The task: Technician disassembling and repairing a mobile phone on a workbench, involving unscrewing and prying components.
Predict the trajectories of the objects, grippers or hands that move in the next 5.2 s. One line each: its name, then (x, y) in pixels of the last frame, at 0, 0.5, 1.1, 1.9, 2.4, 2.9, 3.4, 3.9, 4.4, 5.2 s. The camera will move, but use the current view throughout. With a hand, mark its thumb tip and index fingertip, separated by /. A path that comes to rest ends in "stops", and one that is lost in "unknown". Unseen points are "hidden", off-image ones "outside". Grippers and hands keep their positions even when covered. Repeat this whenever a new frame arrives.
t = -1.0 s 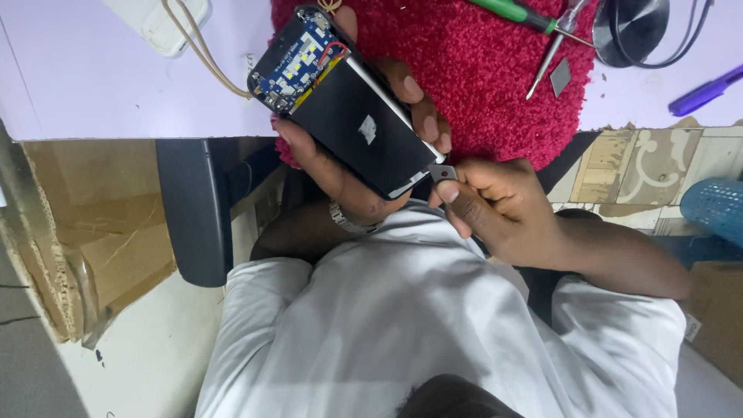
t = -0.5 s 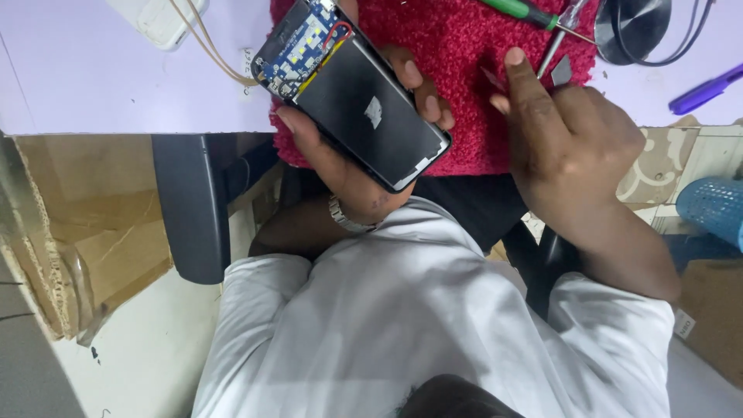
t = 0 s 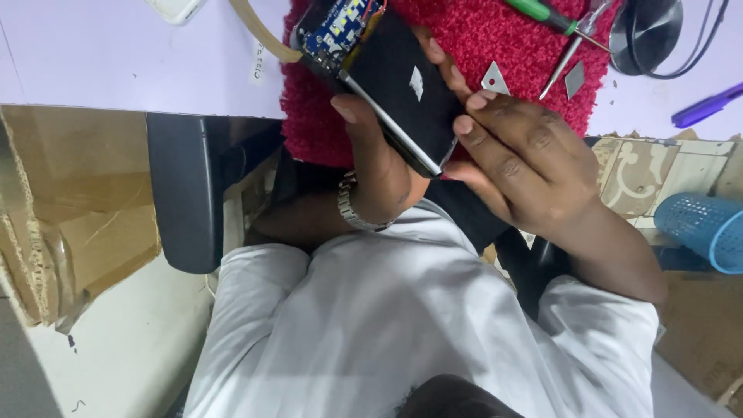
opened black power bank with tan strap: (383, 79) (401, 75) (410, 82) (412, 75) (413, 73) (415, 76) (447, 71) (445, 68) (438, 70) (451, 81)
left hand: (335, 109)/(431, 52) (363, 120)/(443, 54) (464, 172)/(432, 45) (454, 162)/(439, 56) (476, 164)/(445, 59) (480, 161)/(446, 58) (480, 147)/(402, 10) (481, 153)/(411, 12) (483, 148)/(422, 25) (483, 159)/(436, 47)
right hand: (449, 167)/(464, 118) (450, 165)/(466, 116) (466, 176)/(466, 134) (460, 173)/(468, 121) (458, 170)/(479, 115) (460, 165)/(486, 112) (487, 153)/(484, 91) (477, 151)/(476, 77) (469, 160)/(500, 67) (468, 169)/(478, 96)

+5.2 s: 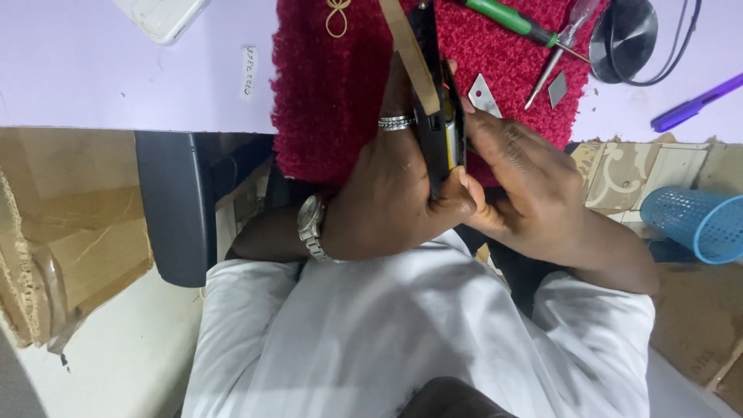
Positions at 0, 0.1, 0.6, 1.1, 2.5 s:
opened black power bank with tan strap: (438, 102) (439, 103) (445, 102) (448, 99) (408, 124)
left hand: (472, 176)/(423, 69) (474, 172)/(418, 70) (476, 165)/(419, 63) (483, 161)/(420, 53) (432, 165)/(432, 126)
right hand: (457, 187)/(465, 116) (456, 189)/(467, 118) (458, 181)/(470, 112) (460, 178)/(475, 113) (418, 176)/(438, 165)

